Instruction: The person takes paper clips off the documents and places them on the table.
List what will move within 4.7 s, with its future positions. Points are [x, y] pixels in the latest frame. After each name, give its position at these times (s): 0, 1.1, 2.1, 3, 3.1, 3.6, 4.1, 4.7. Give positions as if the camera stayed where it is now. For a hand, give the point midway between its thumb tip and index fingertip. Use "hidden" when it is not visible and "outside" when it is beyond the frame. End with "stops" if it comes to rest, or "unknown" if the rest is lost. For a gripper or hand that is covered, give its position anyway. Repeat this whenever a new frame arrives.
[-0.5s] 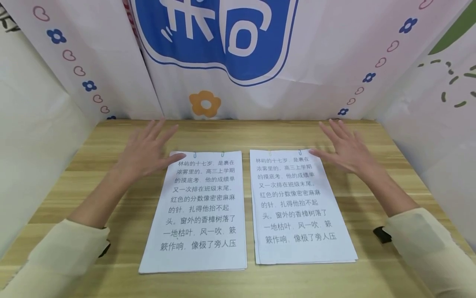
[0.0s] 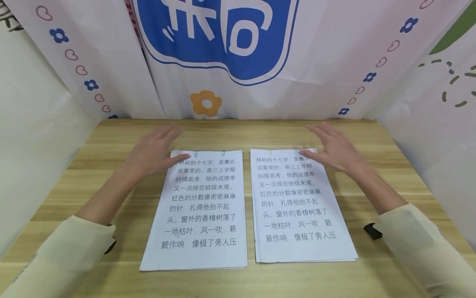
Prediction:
left hand: [180, 143] [179, 152] [175, 156] [172, 155] [172, 154] [173, 154] [172, 153] [171, 151]
right hand: [297, 139] [264, 150] [243, 156] [234, 152] [233, 152] [233, 151] stops

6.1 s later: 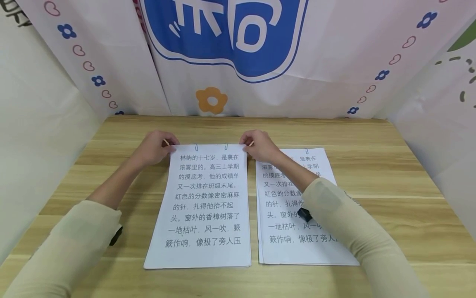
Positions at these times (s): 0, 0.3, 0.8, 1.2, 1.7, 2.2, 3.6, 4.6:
left hand: [171, 148] [175, 147] [185, 145] [188, 144] stops

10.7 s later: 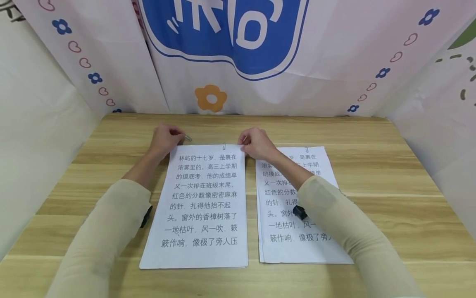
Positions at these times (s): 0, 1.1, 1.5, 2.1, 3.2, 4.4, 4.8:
left hand: [178, 135] [179, 134] [189, 132] [203, 138] [217, 141] stops

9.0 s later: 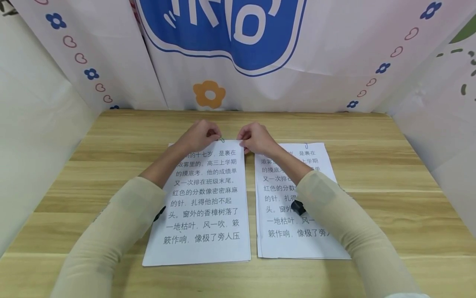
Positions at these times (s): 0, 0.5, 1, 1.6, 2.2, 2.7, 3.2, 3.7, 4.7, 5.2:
left hand: [213, 137] [212, 136] [213, 134] [211, 133] [210, 133] [210, 133] [211, 133] [211, 132] [200, 137] [192, 140]

